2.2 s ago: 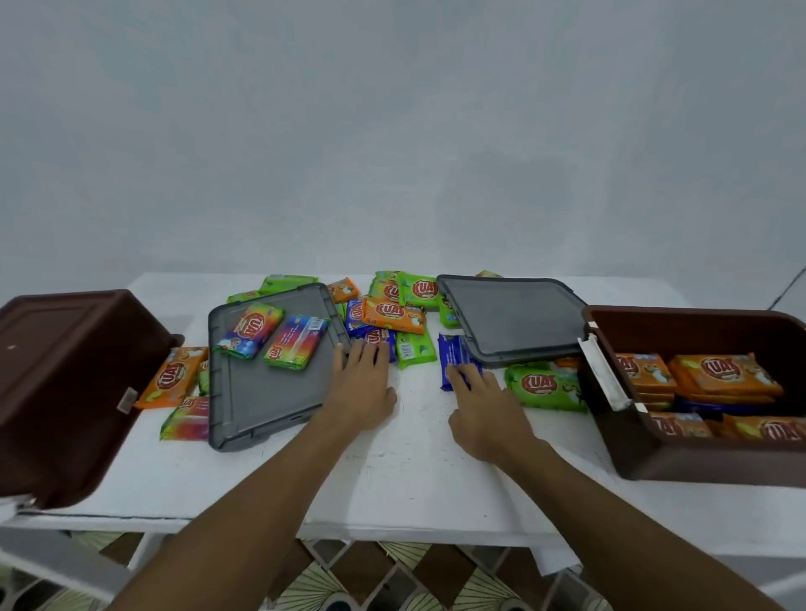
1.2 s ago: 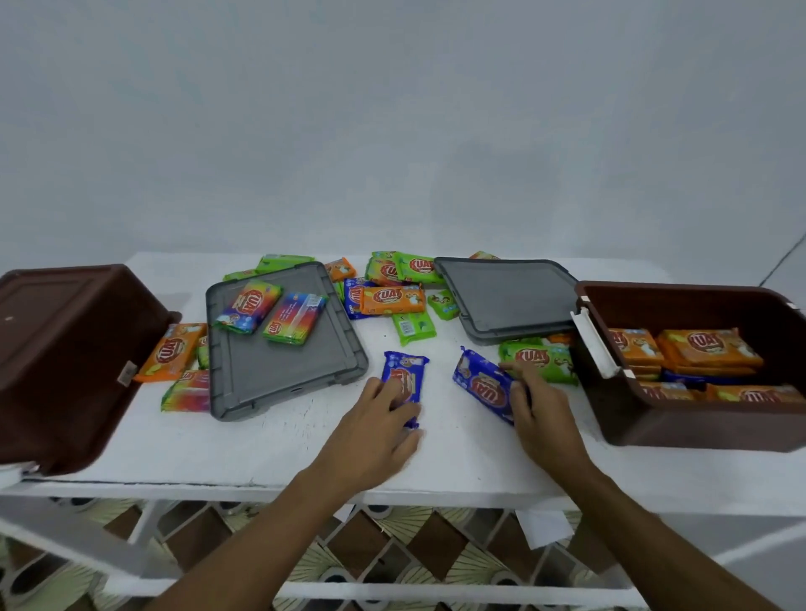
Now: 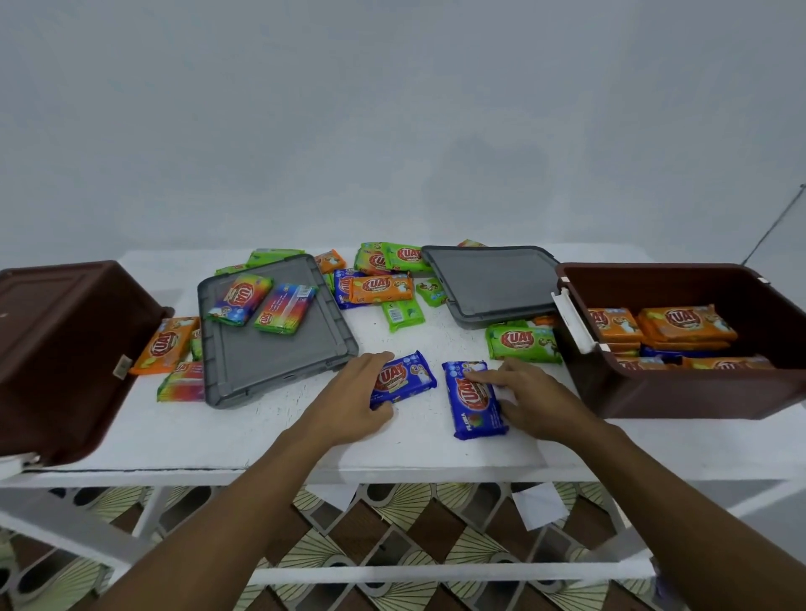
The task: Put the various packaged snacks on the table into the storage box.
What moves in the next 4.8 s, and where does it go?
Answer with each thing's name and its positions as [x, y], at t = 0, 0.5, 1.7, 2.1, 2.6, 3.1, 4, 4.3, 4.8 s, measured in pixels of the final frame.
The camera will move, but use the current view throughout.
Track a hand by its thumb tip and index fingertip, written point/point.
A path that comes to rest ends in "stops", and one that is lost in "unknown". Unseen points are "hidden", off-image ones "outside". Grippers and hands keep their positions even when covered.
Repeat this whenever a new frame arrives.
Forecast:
blue snack packet: [399, 378] [397, 376] [626, 320] [620, 317] [618, 316] [610, 315] stops
blue snack packet: [472, 398] [469, 411] [685, 321] [680, 318] [676, 316] [694, 315] stops
green snack packet: [403, 314] [403, 314] [403, 314] [403, 314] [403, 314] [403, 314] [415, 342] [418, 364] [416, 368]
green snack packet: [523, 341] [523, 341] [523, 341] [523, 341] [523, 341] [523, 341] [494, 364] [493, 365] [491, 370]
left hand: [396, 397]/[390, 347] [406, 405]/[393, 344] [620, 327]/[620, 296] [612, 331]/[609, 293] [615, 330]/[609, 296] [505, 315]/[502, 303] [429, 372]/[411, 359] [415, 386]/[406, 369] [410, 372]/[404, 343]
right hand: [490, 402]/[470, 366] [476, 432]/[464, 382] [714, 339]/[684, 301] [702, 329]/[679, 301] [697, 331]/[683, 297] [638, 307]/[629, 295] [479, 394]/[483, 354] [481, 390]/[497, 350] [496, 392]/[503, 342]

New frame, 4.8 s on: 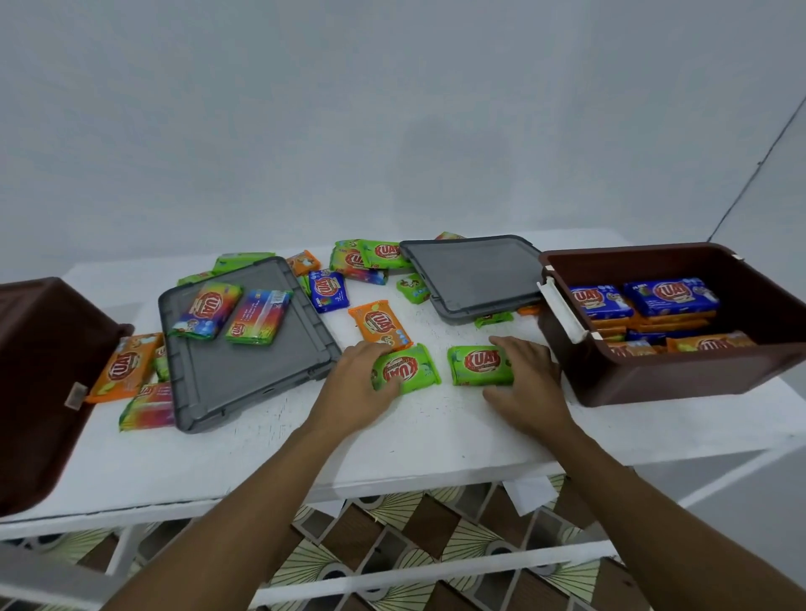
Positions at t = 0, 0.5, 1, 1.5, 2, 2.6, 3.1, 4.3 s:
blue snack packet: [596, 301] [596, 301] [596, 301] [596, 301] [596, 301] [596, 301] [614, 300] [600, 307]
green snack packet: [404, 369] [402, 391] [398, 401] [555, 284] [636, 345] stops
green snack packet: [481, 365] [478, 366] [470, 366] [684, 288] [687, 342] [694, 345] stops
left hand: [398, 375]/[390, 345] [373, 391]/[416, 366] [416, 433]/[400, 377] [580, 246]/[559, 268] [635, 334]/[622, 343] [649, 335]/[622, 346] [613, 293]/[598, 295] [272, 342]/[245, 303]
right hand: [488, 388]/[491, 336] [476, 385]/[492, 349] [470, 394]/[473, 336] [664, 268]/[660, 275] [715, 338]/[685, 339] [709, 336]/[681, 335] [687, 293]/[667, 293] [355, 345]/[336, 341]

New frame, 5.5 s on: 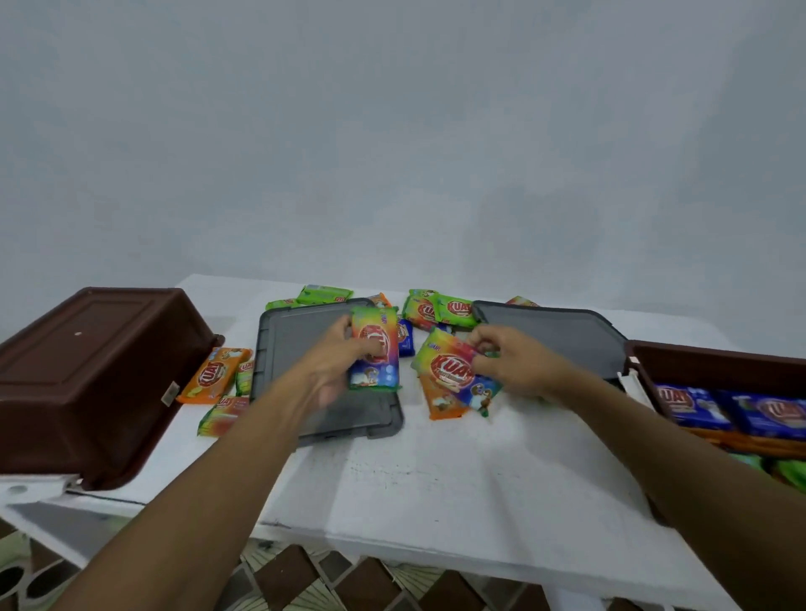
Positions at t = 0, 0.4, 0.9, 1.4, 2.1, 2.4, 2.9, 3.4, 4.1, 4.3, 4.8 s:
rainbow snack packet: [374, 346] [592, 327] [710, 396] [706, 408] [689, 398] stops
rainbow snack packet: [456, 370] [699, 366] [795, 405] [775, 410] [794, 408] stops
orange snack packet: [442, 399] [442, 399] [442, 399] [442, 399] [444, 387] [444, 381] [457, 405] [459, 407] [463, 419] [461, 425] [459, 440]
green snack packet: [560, 400] [560, 400] [560, 400] [560, 400] [560, 400] [560, 400] [562, 397] [550, 409] [526, 420] [535, 426] [548, 431]
left hand: [387, 354]/[379, 328] [601, 325]/[578, 286] [714, 385]/[687, 356] [712, 419]/[699, 378] [517, 383]/[509, 364] [481, 440]/[473, 418] [457, 436]/[451, 392] [461, 436]/[449, 395] [471, 443]/[453, 408] [475, 445]/[452, 414] [443, 451]/[463, 435]
right hand: [468, 362]/[463, 356] [717, 335]/[695, 333] outside/[801, 382] [799, 431]/[768, 381] [705, 369]/[696, 368] [570, 408]/[563, 397] [522, 427]/[536, 395] [522, 439]/[532, 411] [530, 453]/[552, 427] [576, 442]/[561, 443] [568, 442]/[574, 430]

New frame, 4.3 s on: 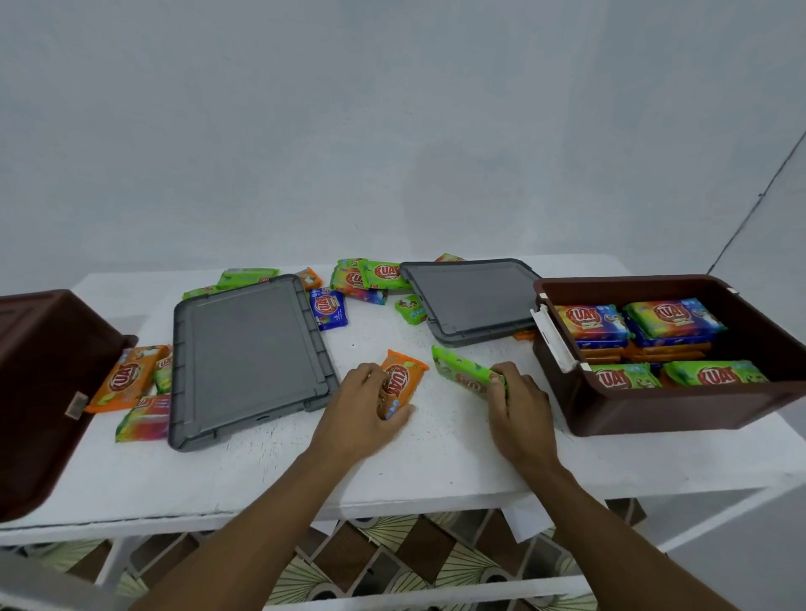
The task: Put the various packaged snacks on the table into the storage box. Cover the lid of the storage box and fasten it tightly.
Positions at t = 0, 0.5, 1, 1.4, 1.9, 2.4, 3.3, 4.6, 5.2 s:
orange snack packet: [398, 383] [397, 398] [398, 404] [395, 411] [383, 369] [573, 290] [629, 374] [616, 400] [616, 400]
green snack packet: [465, 372] [479, 375] [472, 394] [465, 397] [449, 397] [684, 319] [687, 372] [712, 397] [712, 397]
gray plastic lid: [474, 299] [474, 299] [474, 299] [474, 299] [474, 299] [474, 299] [474, 299] [494, 295] [603, 211]
left hand: [409, 399]/[387, 374] [380, 410]/[398, 392] [386, 424]/[394, 396] [397, 428]/[397, 384] [394, 390]/[378, 348] [601, 312]/[574, 274] [646, 354]/[623, 358] [450, 292]/[421, 275] [486, 193]/[498, 200]
right hand: [498, 378]/[487, 382] [494, 381]/[500, 369] [485, 389]/[481, 367] [485, 414]/[471, 376] [453, 427]/[452, 373] [699, 344]/[664, 307] [715, 350]/[687, 359] [552, 268]/[543, 259] [716, 178]/[673, 214]

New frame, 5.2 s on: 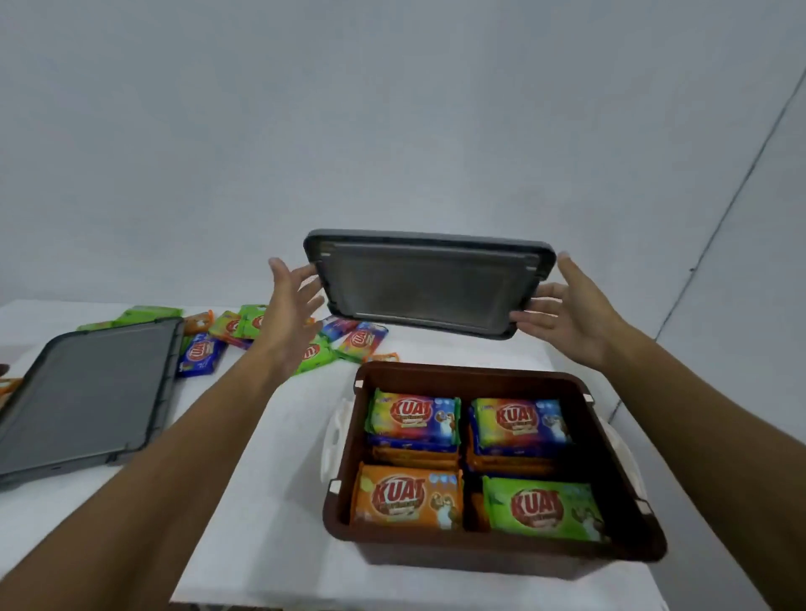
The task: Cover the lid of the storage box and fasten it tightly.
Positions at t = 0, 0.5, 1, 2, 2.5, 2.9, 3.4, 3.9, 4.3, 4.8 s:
gray plastic lid: [426, 283] [472, 418] [467, 426] [479, 441] [481, 446] [481, 448] [491, 473] [491, 473] [488, 459] [485, 449]
brown storage box: [481, 466] [481, 466] [481, 466] [481, 466] [481, 466] [480, 548] [479, 555] [479, 561] [479, 566] [480, 556]
orange snack packet: [384, 358] hidden hidden hidden hidden hidden [389, 355] [329, 386] stops
left hand: [277, 259]/[323, 264] [383, 414]/[373, 367] [372, 414]/[366, 371] [372, 428]/[363, 407] [362, 402]/[363, 413] [356, 369]/[357, 378] [389, 353]/[393, 344] [320, 379]/[345, 371] [356, 366]/[384, 357] [391, 449]/[375, 394]
right hand: [551, 257]/[523, 291] [557, 411]/[574, 373] [570, 402]/[568, 374] [583, 428]/[588, 444] [595, 415]/[600, 432] [522, 396]/[523, 371] [454, 364]/[464, 364] [446, 373]/[455, 367] [494, 394]/[485, 371] [562, 448]/[551, 439]

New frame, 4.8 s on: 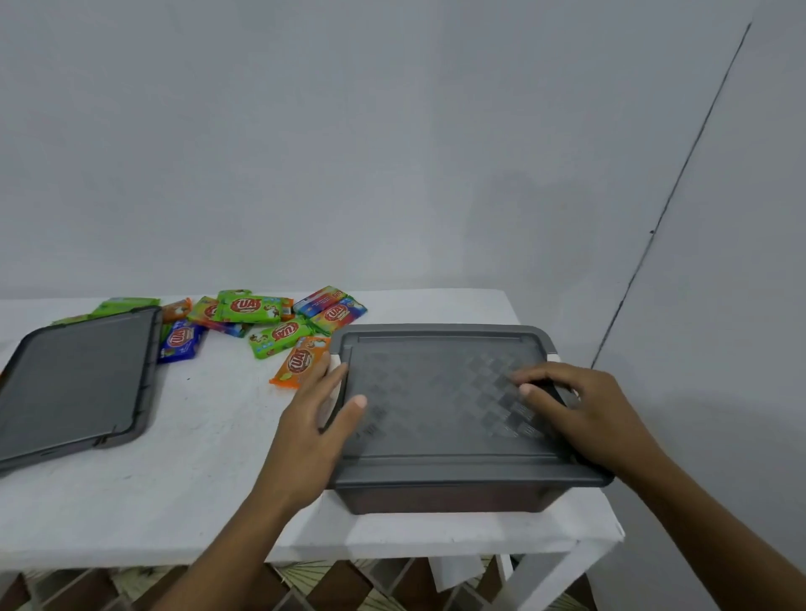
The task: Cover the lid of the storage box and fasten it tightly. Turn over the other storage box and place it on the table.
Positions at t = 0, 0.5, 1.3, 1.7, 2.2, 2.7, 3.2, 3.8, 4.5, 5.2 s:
gray plastic lid: [456, 403] [447, 339] [453, 303] stops
brown storage box: [453, 496] [442, 409] [350, 335] stops
gray plastic lid: [76, 384] [76, 384] [76, 384] [82, 386] [82, 385] [59, 369] [63, 364] [30, 348] [9, 347] outside
left hand: [362, 401]/[348, 356] [365, 331]/[367, 313] [314, 355]/[311, 339] [138, 400]/[124, 369] [7, 405]/[14, 367] outside outside outside outside outside
right hand: [519, 391]/[511, 385] [502, 333]/[495, 327] [421, 337]/[421, 335] [266, 374]/[263, 355] [75, 460]/[99, 430] [52, 432]/[86, 405] [73, 422]/[101, 393] [0, 421]/[23, 386] outside outside

